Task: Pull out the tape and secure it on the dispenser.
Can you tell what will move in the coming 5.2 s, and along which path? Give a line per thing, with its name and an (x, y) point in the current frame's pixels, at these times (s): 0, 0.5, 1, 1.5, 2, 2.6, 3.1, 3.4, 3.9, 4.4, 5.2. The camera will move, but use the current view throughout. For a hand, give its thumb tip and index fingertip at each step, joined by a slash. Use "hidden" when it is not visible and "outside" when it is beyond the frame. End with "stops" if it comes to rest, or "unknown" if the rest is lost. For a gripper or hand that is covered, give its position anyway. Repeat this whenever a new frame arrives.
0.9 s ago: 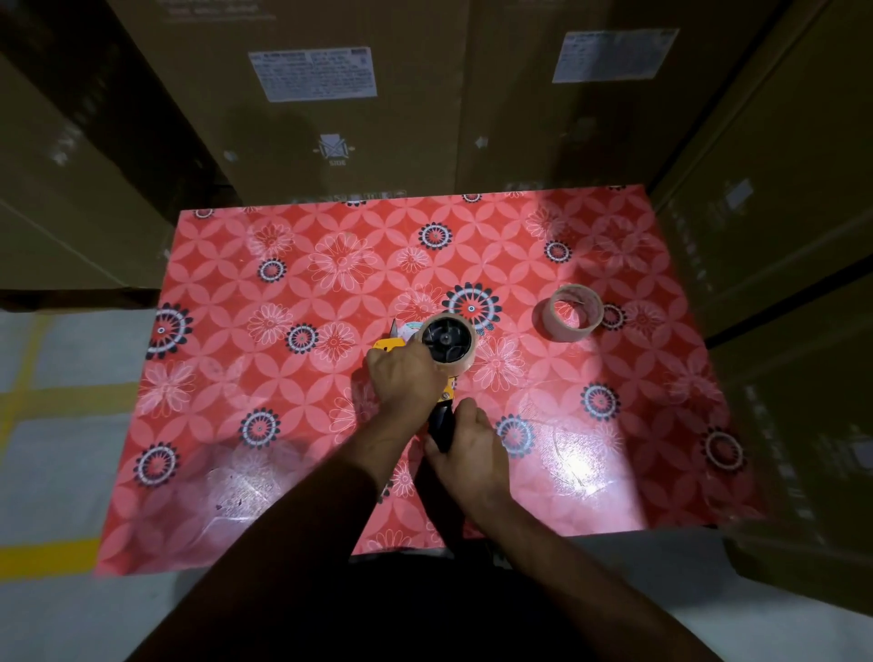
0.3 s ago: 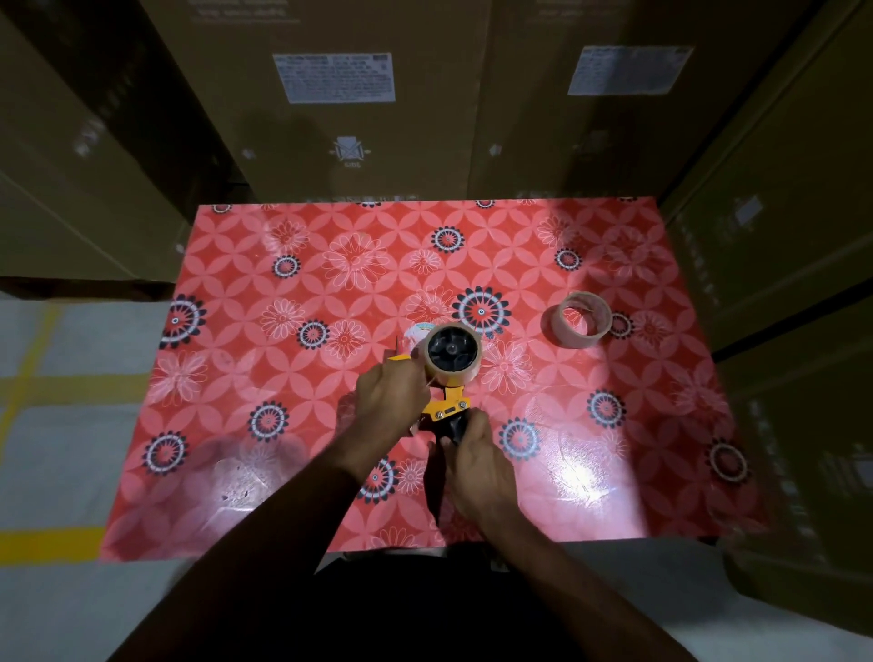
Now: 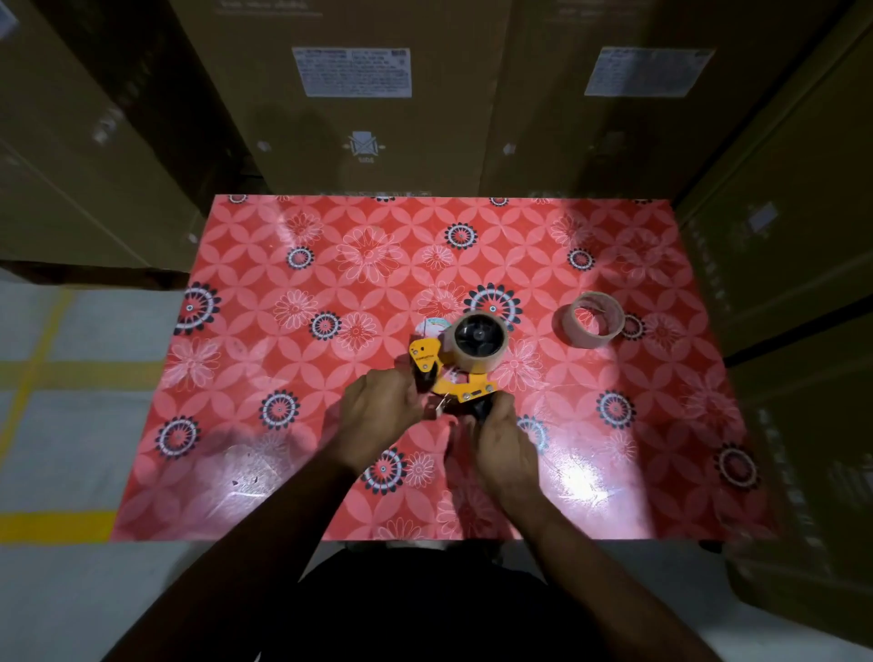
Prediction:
yellow and black tape dispenser with tape roll: (462, 371) (458, 369) (459, 371) (459, 372) (459, 373) (467, 369) (471, 372) (465, 371) (459, 374) (419, 352) (423, 347)
left hand: (411, 404)/(409, 408) (403, 408)/(399, 414) (372, 417)/(370, 416) (375, 420)/(373, 419) (373, 422)/(369, 420) (359, 402)/(354, 408) (385, 403)/(391, 406) (374, 406)/(381, 408) (334, 414)/(337, 422) (329, 352)/(358, 380) (332, 379)/(332, 369)
right hand: (469, 413)/(485, 412) (471, 404)/(501, 364) (483, 404)/(503, 369) (485, 411)/(481, 359) (451, 414)/(471, 389) (454, 411)/(474, 375) (507, 365)/(477, 433) (498, 364)/(444, 426) (463, 380)/(464, 423) (435, 366)/(458, 405) (436, 358)/(455, 399)

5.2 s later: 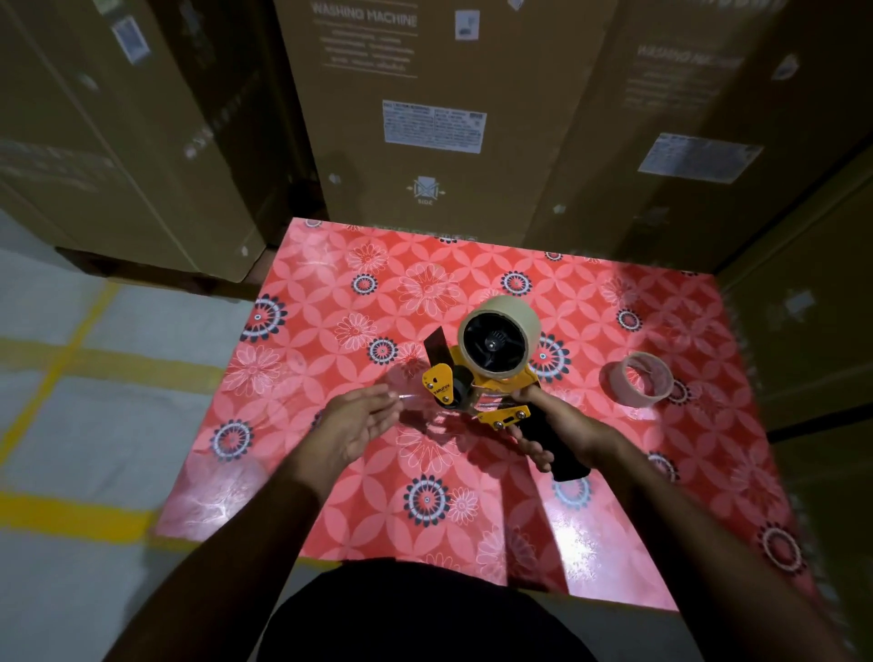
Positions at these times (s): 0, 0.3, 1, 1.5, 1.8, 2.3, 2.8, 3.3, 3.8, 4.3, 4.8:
yellow and black tape dispenser with tape roll: (494, 384) (428, 367) (361, 371) (360, 379) (370, 382) (419, 386) (448, 392) (472, 392) (465, 408) (514, 330) (518, 362)
left hand: (392, 403)/(391, 393) (335, 384)/(326, 372) (260, 389)/(256, 381) (307, 400)/(290, 366) (310, 410)/(291, 372) (338, 424)/(319, 382) (377, 428)/(353, 382) (404, 438)/(386, 393) (406, 444)/(382, 390) stops
right hand: (507, 396)/(519, 438) (444, 375)/(461, 410) (371, 372)/(371, 398) (365, 383)/(381, 414) (383, 384)/(396, 414) (428, 392)/(444, 422) (468, 390)/(476, 424) (501, 406)/(506, 385) (502, 440)/(511, 386) (519, 358)/(548, 344) (521, 362)/(506, 394)

